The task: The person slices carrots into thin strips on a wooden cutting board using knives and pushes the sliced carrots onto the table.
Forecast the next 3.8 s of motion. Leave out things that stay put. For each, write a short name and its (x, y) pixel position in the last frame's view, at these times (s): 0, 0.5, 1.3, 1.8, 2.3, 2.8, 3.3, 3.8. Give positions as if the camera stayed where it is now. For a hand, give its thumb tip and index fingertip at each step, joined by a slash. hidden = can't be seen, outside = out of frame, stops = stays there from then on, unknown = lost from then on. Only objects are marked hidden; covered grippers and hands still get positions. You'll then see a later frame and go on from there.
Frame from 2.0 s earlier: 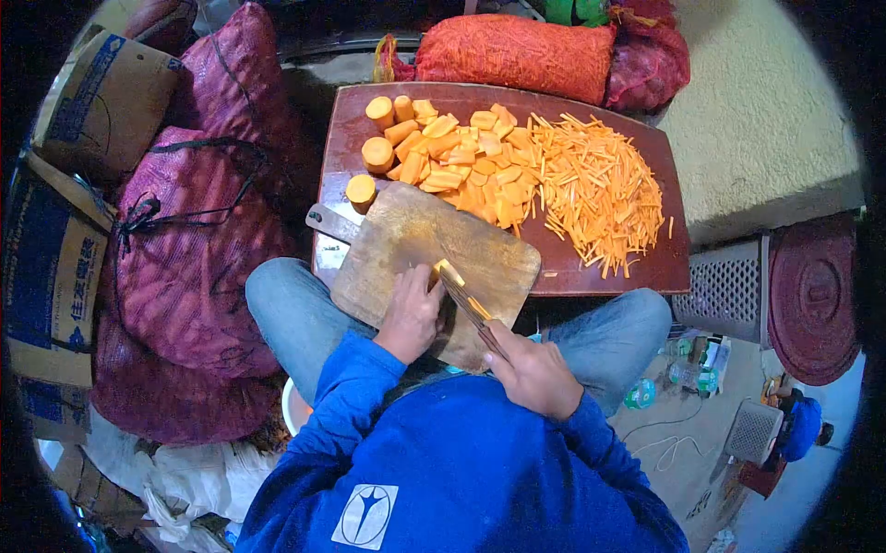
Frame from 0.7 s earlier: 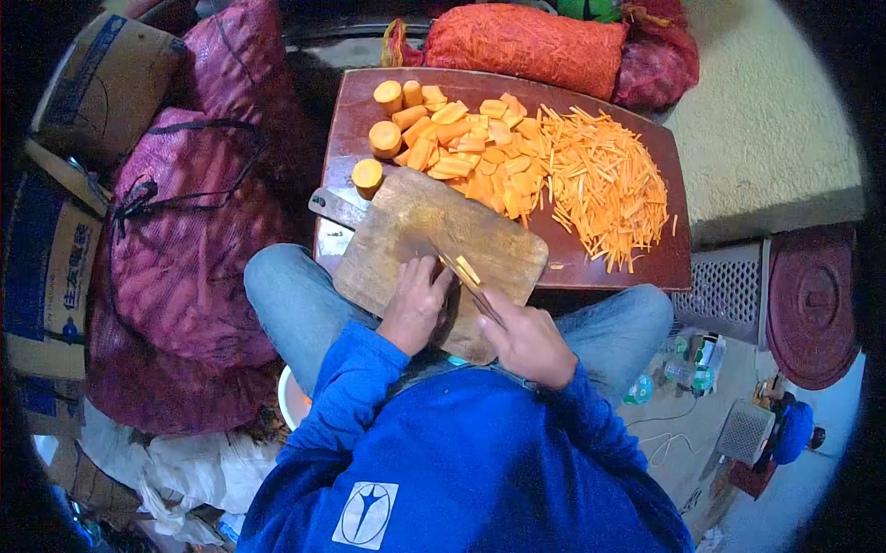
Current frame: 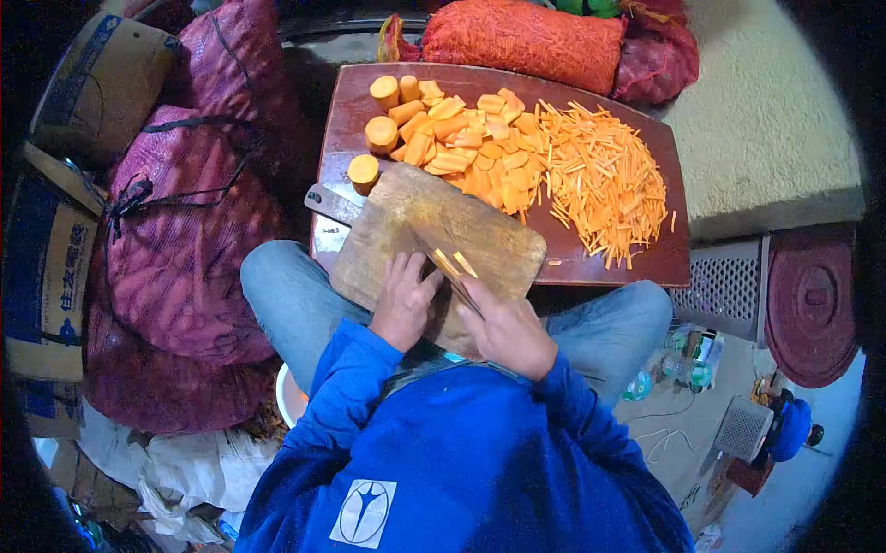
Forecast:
kitchen knife: (446, 270) (444, 273) (442, 278) (448, 283) (443, 284) (442, 294) (614, 220) (568, 224)
carrot slice: (448, 267) (444, 268) (444, 272) (451, 277) (455, 278) (459, 282) hidden hidden
left hand: (426, 293)/(438, 267) (425, 293)/(435, 269) (426, 293)/(433, 272) (424, 294)/(428, 273) (423, 295)/(426, 278) (402, 262)/(400, 258) (423, 275)/(424, 271) (557, 236)/(560, 214)
right hand: (465, 310)/(463, 280) (464, 307)/(460, 278) (457, 312)/(452, 278) (472, 324)/(470, 296) (463, 323)/(463, 296) (466, 339)/(465, 312) (618, 255)/(621, 239) (571, 266)/(584, 255)

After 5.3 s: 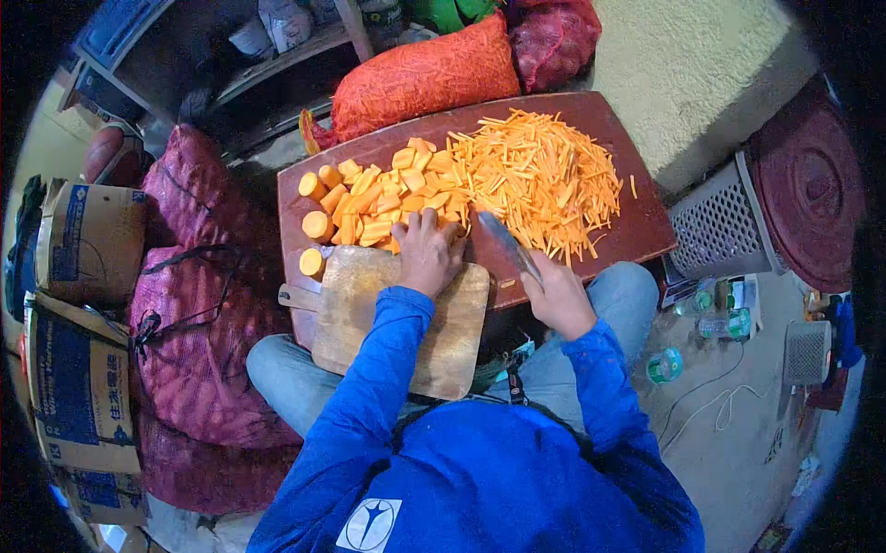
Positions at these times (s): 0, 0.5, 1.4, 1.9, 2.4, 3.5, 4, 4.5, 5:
kitchen knife: (508, 245) (519, 200) (534, 198) (524, 199) (521, 171) (499, 157) (474, 151) (503, 174) (520, 189)
pile of thin carrot strips: (541, 177) (551, 162) (561, 153) (561, 155) (564, 148) (567, 156) (566, 159) (563, 156) (558, 158)
right hand: (524, 275)/(524, 253) (538, 218)/(541, 200) (549, 218)/(553, 203) (535, 216)/(538, 201) (531, 183)/(529, 175) (508, 169)/(511, 158) (485, 159)/(483, 149) (518, 187)/(518, 169) (534, 212)/(539, 187)

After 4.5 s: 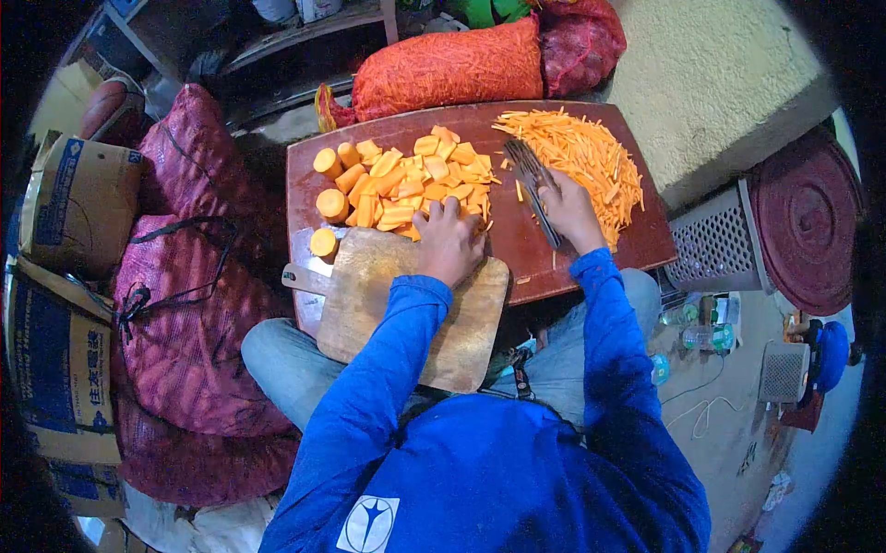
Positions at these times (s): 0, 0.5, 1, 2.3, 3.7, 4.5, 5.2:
kitchen knife: (530, 173) (550, 189) (549, 195) (557, 189) (513, 230) (445, 330) (436, 323)
carrot slice: hidden hidden hidden (448, 137) (417, 288) (415, 302) (413, 299)
left hand: (481, 239)/(477, 220) (484, 237)/(478, 221) (510, 199)/(511, 186) (476, 171)/(483, 157) (401, 311)/(408, 299) (409, 329)/(413, 307) (413, 337)/(413, 308)
right hand: (546, 187)/(545, 170) (563, 213)/(567, 189) (562, 222)/(557, 207) (562, 211)/(564, 200) (535, 252)/(529, 232) (476, 373)/(471, 333) (461, 360)/(454, 330)

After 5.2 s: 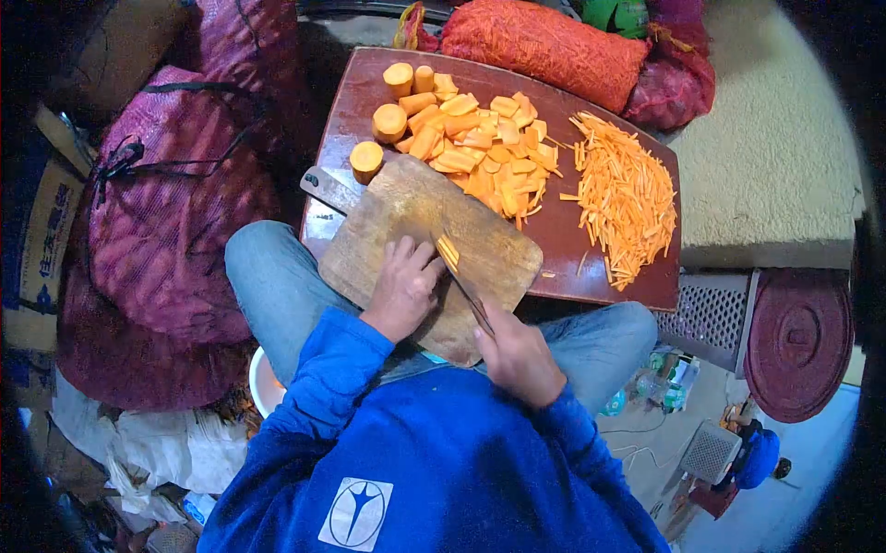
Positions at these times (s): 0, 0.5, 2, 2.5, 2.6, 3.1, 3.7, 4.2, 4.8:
kitchen knife: (465, 288) (450, 274) (451, 297) (442, 280) (450, 274) (525, 272) (586, 198) (580, 235) (513, 290)
carrot slice: hidden hidden hidden hidden hidden hidden hidden (547, 196) (456, 253)
left hand: (429, 292)/(443, 262) (428, 288)/(437, 266) (418, 294)/(422, 269) (419, 289)/(421, 270) (419, 283)/(421, 267) (409, 257)/(407, 253) (415, 260)/(411, 255) (424, 261)/(418, 257) (451, 274)/(451, 256)
right hand: (479, 335)/(481, 301) (464, 318)/(463, 283) (468, 340)/(470, 304) (459, 320)/(458, 282) (466, 319)/(466, 283) (538, 311)/(542, 288) (587, 217)/(589, 205) (594, 273)/(596, 247) (527, 333)/(529, 300)

